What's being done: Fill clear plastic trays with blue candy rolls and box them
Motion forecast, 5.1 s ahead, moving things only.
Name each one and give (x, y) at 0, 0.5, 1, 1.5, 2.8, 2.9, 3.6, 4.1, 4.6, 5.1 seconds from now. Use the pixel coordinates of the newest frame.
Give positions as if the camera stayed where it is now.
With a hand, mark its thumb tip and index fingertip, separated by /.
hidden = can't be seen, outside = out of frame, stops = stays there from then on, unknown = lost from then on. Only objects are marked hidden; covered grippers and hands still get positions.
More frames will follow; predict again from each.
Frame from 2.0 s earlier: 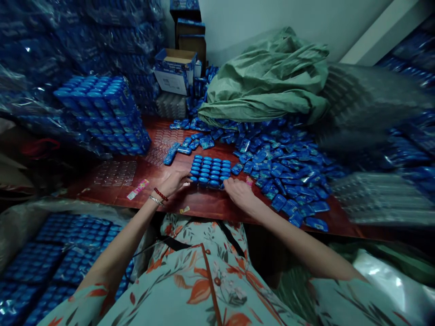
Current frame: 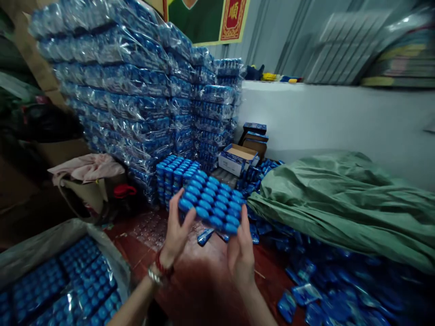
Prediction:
clear plastic tray filled with blue candies: (213, 204) (179, 156) (182, 152) stops
clear plastic tray: (195, 224) (195, 224) (196, 225) (234, 268) (249, 298) stops
blue candy pack: hidden hidden hidden hidden (223, 251) (223, 251) (226, 270) (234, 279) (239, 280) hidden
blue candy pack: hidden hidden hidden hidden (259, 250) (259, 250) (257, 249) (260, 283) (254, 283) (255, 278)
left hand: (192, 208)/(184, 190) (163, 160)/(160, 155) (186, 207)/(187, 197) (209, 233)/(210, 224) (241, 231)/(244, 224) (237, 227)/(239, 222) (229, 270)/(231, 266) (229, 279)/(238, 275) (233, 282)/(239, 282) (234, 280)/(239, 280)
right hand: (240, 224)/(243, 206) (195, 163)/(199, 152) (204, 209)/(205, 203) (254, 258)/(251, 245) (266, 242)/(260, 235) (270, 241)/(263, 235) (256, 255)/(257, 245) (263, 292)/(258, 282) (263, 300)/(251, 286) (257, 280)/(254, 273)

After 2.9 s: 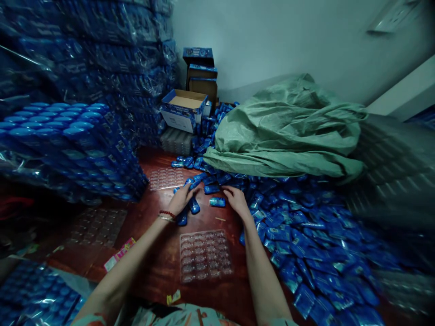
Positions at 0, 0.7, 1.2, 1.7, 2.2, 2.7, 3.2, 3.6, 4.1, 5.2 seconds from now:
blue candy pack: (182, 217) (187, 235) (197, 236) (201, 235) hidden hidden hidden (199, 235) stops
blue candy pack: (217, 202) (216, 202) (217, 233) (212, 236) (213, 230) (212, 234) (211, 236) (211, 238) stops
blue candy pack: hidden (182, 215) (182, 215) (182, 215) (182, 215) (182, 215) (182, 215) (182, 215) (176, 216) (194, 244)
blue candy pack: (194, 206) (194, 206) (194, 206) (194, 206) (194, 206) (194, 206) (194, 206) (194, 206) (204, 200) (209, 246)
left hand: (193, 190)/(196, 184) (185, 239)/(188, 232) (189, 242)/(198, 234) (194, 242)/(200, 238) (194, 240)/(200, 237) (194, 243)/(200, 238) (195, 243)/(203, 237) (193, 232)/(198, 222) (173, 220)/(174, 217) (189, 251)/(199, 246)
right hand: (226, 191)/(220, 187) (215, 206)/(216, 198) (220, 237)/(217, 230) (220, 244)/(211, 236) (216, 230)/(213, 224) (219, 240)/(214, 229) (211, 234)/(211, 237) (207, 230)/(208, 226) (204, 205)/(205, 200) (213, 251)/(206, 243)

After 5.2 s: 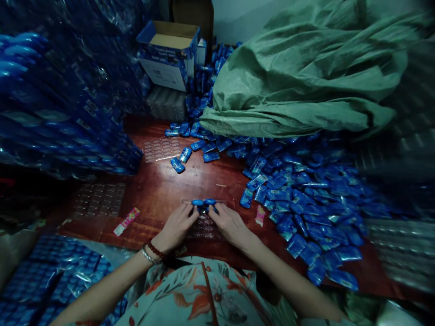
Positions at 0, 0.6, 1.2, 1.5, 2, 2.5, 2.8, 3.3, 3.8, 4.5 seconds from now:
blue candy pack: (177, 165) (178, 165) (163, 204) (191, 219) (199, 218) (199, 216) (209, 199) stops
blue candy pack: hidden hidden (237, 193) (213, 221) (211, 221) (212, 220) (220, 202) stops
blue candy pack: (186, 155) (186, 155) (186, 155) (186, 155) (186, 155) (186, 155) (186, 155) (194, 158) (191, 226) (200, 221)
blue candy pack: hidden hidden hidden (247, 199) (247, 199) (247, 199) (247, 199) (248, 197) (219, 234) (218, 223)
left hand: (192, 216)/(201, 211) (185, 180)/(183, 169) (158, 213)/(169, 200) (181, 227)/(190, 216) (189, 228)/(203, 221) (197, 225)/(207, 217) (191, 202)/(199, 192) (193, 161)/(195, 154) (186, 231)/(192, 224) (190, 227)/(202, 218)
right hand: (215, 214)/(208, 208) (219, 179)/(215, 172) (233, 196)/(231, 189) (222, 227)/(219, 220) (215, 226)/(210, 221) (215, 227)/(207, 218) (233, 223)/(228, 211) (245, 200)/(252, 200) (230, 241)/(223, 230) (220, 229)/(209, 221)

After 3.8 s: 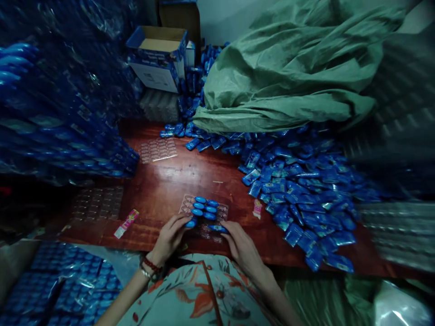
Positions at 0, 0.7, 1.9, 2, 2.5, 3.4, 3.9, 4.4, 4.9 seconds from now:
clear plastic tray: (203, 218) (203, 218) (203, 218) (203, 218) (203, 218) (212, 200) (209, 200) stops
blue candy pack: (190, 223) (198, 218) (207, 203) stops
blue candy pack: (217, 228) (216, 219) (218, 204) stops
blue candy pack: (192, 144) (192, 144) (192, 144) (192, 144) (178, 195) (204, 207) stops
blue candy pack: hidden hidden (245, 171) (245, 172) (225, 218) (218, 211) (218, 208) (223, 214) (223, 214)
blue candy pack: hidden hidden hidden hidden hidden (212, 157) (212, 157) (209, 159) (184, 178)
blue candy pack: hidden hidden hidden hidden hidden hidden hidden (246, 171) (243, 200)
left hand: (185, 227)/(190, 221) (189, 224)/(200, 214) (194, 154)/(193, 150) (194, 146)/(194, 142) (172, 200)/(177, 191) (195, 213)/(204, 207) (200, 219)/(210, 215) (211, 158)/(210, 152) (185, 178)/(182, 173)
right hand: (229, 234)/(221, 224) (218, 223)/(207, 217) (255, 183)/(243, 176) (251, 181)/(242, 177) (232, 224)/(227, 214) (231, 221)/(219, 213) (216, 217)/(211, 214) (249, 174)/(248, 170) (247, 201)/(248, 195)

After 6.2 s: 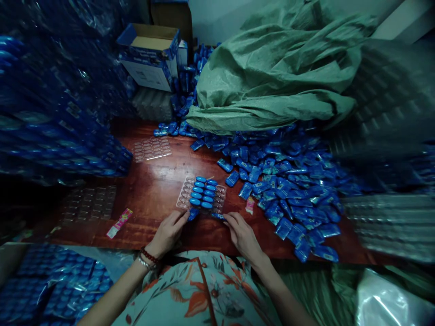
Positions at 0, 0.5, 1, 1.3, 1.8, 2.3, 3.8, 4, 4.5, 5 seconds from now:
blue candy pack: (217, 216) (218, 214) (217, 213) (211, 213) (211, 211) stops
blue candy pack: hidden hidden hidden hidden hidden hidden (175, 172) (174, 178) (173, 178) (189, 178)
blue candy pack: hidden hidden hidden hidden hidden hidden (235, 155) (239, 175) (225, 181) (223, 181)
left hand: (181, 222)/(192, 213) (180, 217)/(191, 211) (187, 217)/(196, 215) (187, 216)/(198, 215) (192, 217)/(203, 215) (194, 214)/(202, 209) (177, 175)/(177, 167) (175, 182)/(174, 174) (171, 180)/(167, 170) (184, 182)/(192, 179)
right hand: (229, 223)/(220, 215) (231, 221)/(220, 212) (235, 223)/(219, 213) (220, 219)/(212, 212) (212, 216)/(206, 215) (210, 211)/(208, 209) (234, 159)/(232, 152) (241, 174)/(241, 168) (230, 184)/(224, 178) (231, 184)/(222, 177)

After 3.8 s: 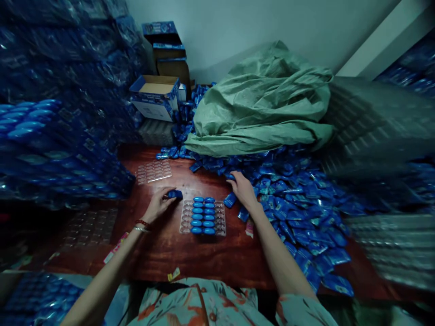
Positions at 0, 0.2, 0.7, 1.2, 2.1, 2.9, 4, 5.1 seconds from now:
blue candy pack: (175, 195) (173, 201) (172, 201) (187, 200) stops
blue candy pack: (230, 177) (235, 196) (222, 203) (221, 203) (219, 203) (219, 203) (219, 203) hidden
blue candy pack: hidden hidden hidden hidden hidden (175, 177) (180, 209) (185, 206)
blue candy pack: hidden hidden hidden hidden (230, 200) (240, 207) (221, 211) hidden
left hand: (176, 197)/(177, 189) (174, 204)/(173, 196) (171, 202)/(167, 192) (182, 205)/(190, 201) (186, 198)/(190, 188) (179, 180)/(178, 176) (175, 212)/(180, 209) (181, 210)/(189, 212)
right hand: (230, 181)/(228, 174) (237, 196)/(238, 189) (227, 205)/(221, 200) (228, 206)/(219, 199) (241, 201)/(235, 197) (238, 210)/(234, 203) (228, 214)/(219, 209) (211, 204)/(210, 192)

